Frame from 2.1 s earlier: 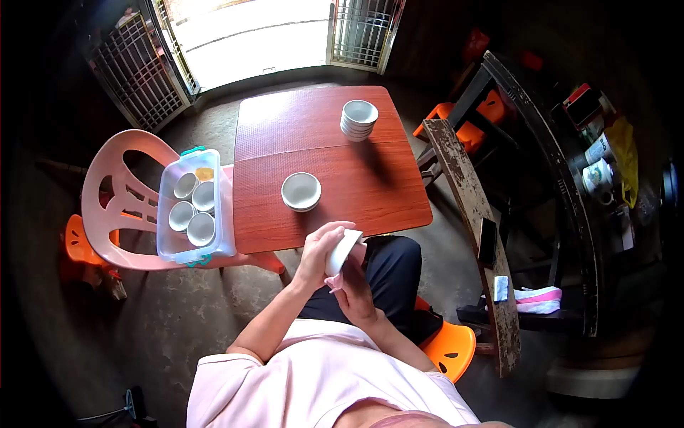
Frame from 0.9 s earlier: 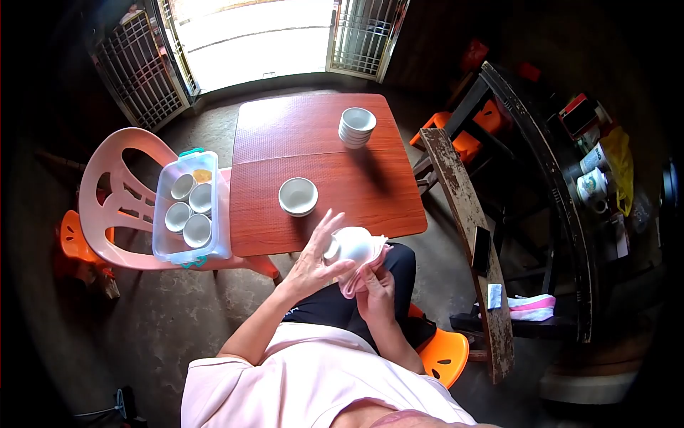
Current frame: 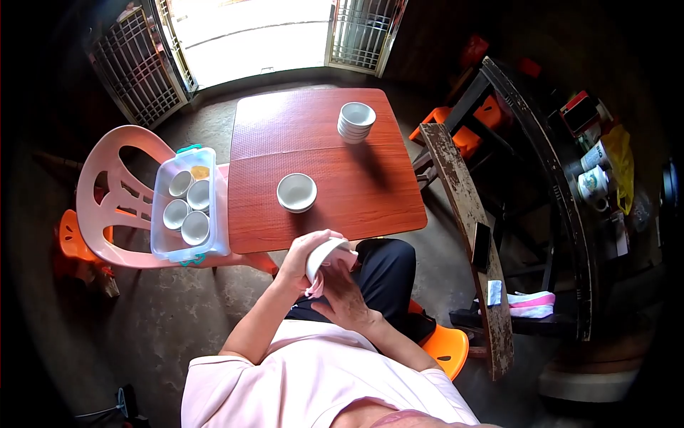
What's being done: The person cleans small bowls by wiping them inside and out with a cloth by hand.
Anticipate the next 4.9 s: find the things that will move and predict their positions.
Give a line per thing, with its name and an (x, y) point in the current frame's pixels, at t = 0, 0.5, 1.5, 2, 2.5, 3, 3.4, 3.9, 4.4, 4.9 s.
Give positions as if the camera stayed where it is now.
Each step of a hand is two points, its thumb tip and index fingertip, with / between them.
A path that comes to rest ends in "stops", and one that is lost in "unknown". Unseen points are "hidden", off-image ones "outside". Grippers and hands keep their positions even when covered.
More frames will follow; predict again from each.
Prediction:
small white bowl: (324, 257) (335, 259) (344, 246) (337, 256) (344, 247) (340, 247) (332, 267) (338, 271) (341, 255) (296, 196)
pink cloth: (332, 267) (351, 271) (353, 267) (338, 275) (355, 263) (350, 261) (341, 271) (347, 253) (359, 244) (366, 263)
left hand: (326, 229)/(342, 238) (328, 246)/(333, 236) (353, 251)/(346, 218) (332, 235)/(343, 239) (339, 246)/(341, 229) (350, 257)/(346, 233) (351, 293)/(354, 260) (338, 284)/(347, 249) (331, 270)/(327, 251) (282, 195)/(272, 212)
right hand: (310, 301)/(313, 273) (364, 263)/(340, 264) (348, 269)/(345, 265) (331, 283)/(329, 284) (336, 284)/(335, 272) (336, 280)/(331, 271) (353, 274)/(346, 258) (356, 265)/(352, 242) (365, 257)/(371, 238) (372, 264)/(380, 248)

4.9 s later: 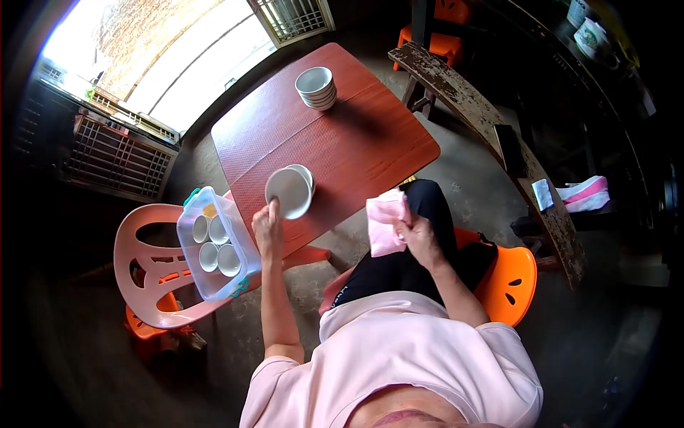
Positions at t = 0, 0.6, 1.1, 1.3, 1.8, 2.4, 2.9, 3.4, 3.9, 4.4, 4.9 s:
small white bowl: (229, 260) (229, 260) (229, 260) (229, 259) (228, 257) (228, 258) (230, 253) (259, 250) (299, 246) (367, 237) (376, 232)
pink cloth: (387, 223) (417, 214) (422, 212) (423, 213) (424, 215) (425, 213) (424, 213) (305, 248) (326, 224) (371, 213) (390, 218)
left hand: (274, 199)/(276, 217) (277, 187)/(276, 208) (265, 194)/(266, 217) (223, 224)/(229, 239) (238, 257)/(236, 262) (241, 258)/(238, 259) (230, 258)/(228, 257) (327, 258)/(316, 247) (334, 244)/(326, 233) (357, 251)/(351, 244) (369, 245)/(362, 241)
right hand: (393, 221)/(395, 201) (423, 213)/(420, 219) (429, 216)/(427, 207) (440, 215)/(433, 205) (439, 220)/(433, 207) (440, 218)/(435, 203) (444, 209)/(434, 199) (324, 265)/(313, 237) (341, 251)/(332, 227) (373, 204)/(354, 209) (382, 214)/(375, 203)

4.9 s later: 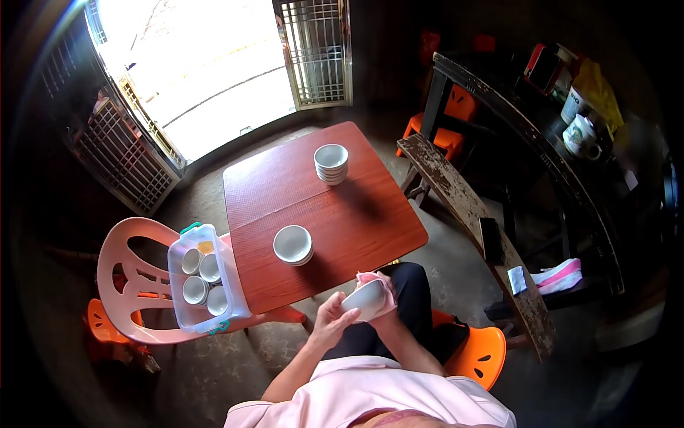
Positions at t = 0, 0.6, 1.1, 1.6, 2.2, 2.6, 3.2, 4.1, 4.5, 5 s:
small white bowl: (364, 301) (361, 296) (369, 300) (371, 308) (367, 305) (349, 302) (354, 300) (369, 304) (357, 310) (363, 333)
pink cloth: (379, 290) (381, 292) (386, 292) (391, 297) (389, 297) (365, 307) (375, 304) (393, 299) (370, 297) (365, 326)
left hand: (360, 309)/(354, 306) (352, 300)/(349, 299) (361, 310)/(359, 300) (359, 314)/(364, 303) (356, 313)/(365, 298) (328, 295)/(349, 288) (345, 307)/(353, 290) (362, 321)/(367, 306) (351, 318)/(363, 303) (346, 324)/(361, 306)
right hand: (373, 286)/(367, 276) (383, 279)/(372, 270) (390, 283)/(377, 268) (370, 293)/(369, 284) (371, 296)/(365, 283) (363, 311)/(359, 295) (360, 296)/(366, 275) (358, 298)/(370, 282) (368, 287)/(362, 275) (356, 314)/(342, 316)

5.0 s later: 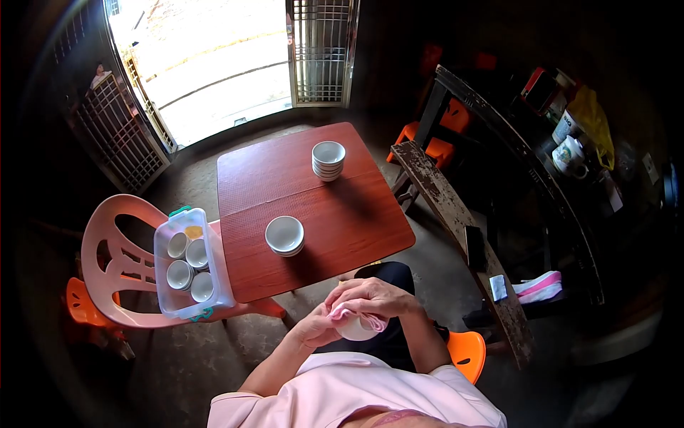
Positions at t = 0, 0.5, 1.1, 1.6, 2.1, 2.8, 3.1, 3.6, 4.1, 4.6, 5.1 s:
small white bowl: (356, 322) (357, 321) (348, 288) (351, 318) (354, 326) (332, 323) (322, 383) (318, 397) (346, 375) hidden hidden
pink cloth: (358, 316) (349, 311) (367, 277) (358, 306) (337, 314) (355, 331) (322, 384) (330, 405) (347, 357) (364, 304) (322, 225)
left hand: (339, 313)/(353, 297) (345, 317)/(355, 303) (336, 300)/(346, 281) (330, 316)/(346, 300) (342, 330)/(351, 311) (315, 336)/(325, 306) (289, 373)/(308, 344) (291, 390)/(305, 353) (327, 372)/(329, 327) (377, 336)/(378, 301) (344, 266)/(342, 258)
right hand: (350, 303)/(335, 305) (350, 293)/(337, 293) (366, 272)/(355, 257) (357, 295)/(338, 299) (344, 308)/(330, 307) (357, 324)/(352, 299) (312, 375)/(300, 368) (315, 388)/(304, 380) (361, 366)/(345, 359) (368, 316)/(359, 304) (327, 245)/(320, 221)

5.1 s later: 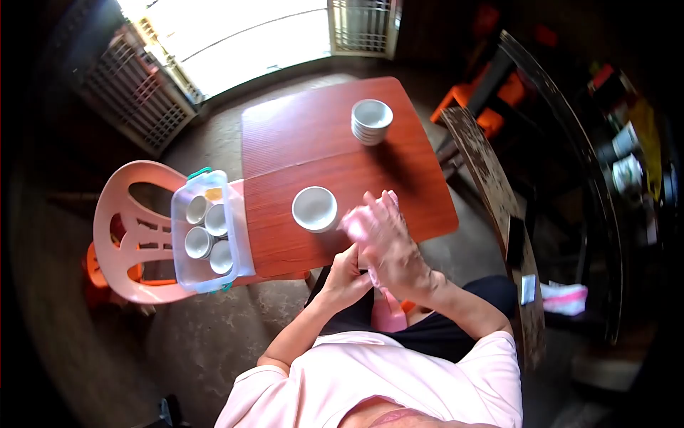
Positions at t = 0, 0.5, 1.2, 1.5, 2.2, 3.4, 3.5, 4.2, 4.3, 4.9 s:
small white bowl: hidden hidden (422, 253) (424, 253) (426, 254) (421, 252) (417, 258) (415, 264) (413, 245) (400, 241)
pink cloth: (363, 223) (441, 222) (437, 234) (418, 229) (438, 236) (440, 243) (432, 255) (437, 258) (440, 240) (428, 260)
left hand: (382, 266)/(380, 255) (426, 279)/(430, 266) (432, 284)/(433, 263) (417, 281)/(418, 267) (418, 282)/(429, 267) (430, 284)/(432, 260) (423, 281)/(423, 264) (418, 283)/(423, 263) (408, 266)/(414, 242) (363, 239)/(392, 221)
right hand: (367, 249)/(361, 216) (423, 255)/(425, 246) (442, 222)/(420, 206) (400, 267)/(393, 252) (420, 207)/(422, 231) (428, 213)/(424, 229) (419, 234)/(422, 235) (424, 241)/(416, 242) (412, 239)/(424, 209) (431, 269)/(427, 231)

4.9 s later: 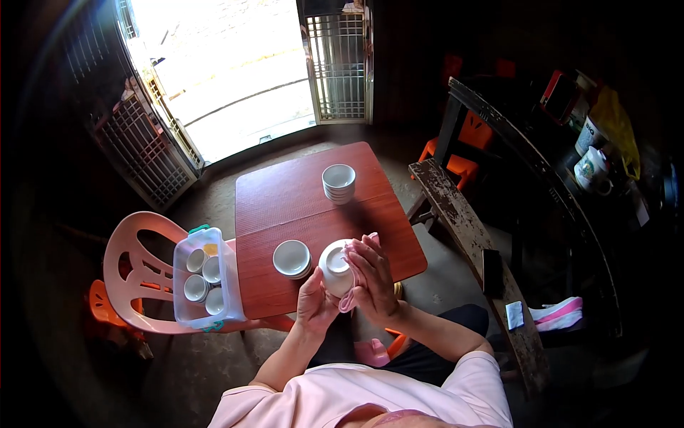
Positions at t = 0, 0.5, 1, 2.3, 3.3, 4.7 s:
small white bowl: (338, 266) (354, 281) (347, 290) (312, 309) (337, 277) hidden
pink cloth: (354, 276) (374, 277) (370, 289) (317, 301) (348, 270) (322, 292)
left hand: (312, 268)/(339, 256) (345, 288)/(356, 271) (350, 309)/(353, 286) (304, 318)/(324, 286) (354, 302)/(352, 288) (348, 312)/(350, 297)
right hand: (357, 283)/(350, 253) (368, 266)/(355, 250) (373, 267)/(350, 256) (320, 308)/(302, 287) (338, 259)/(327, 245) (328, 299)/(318, 288)

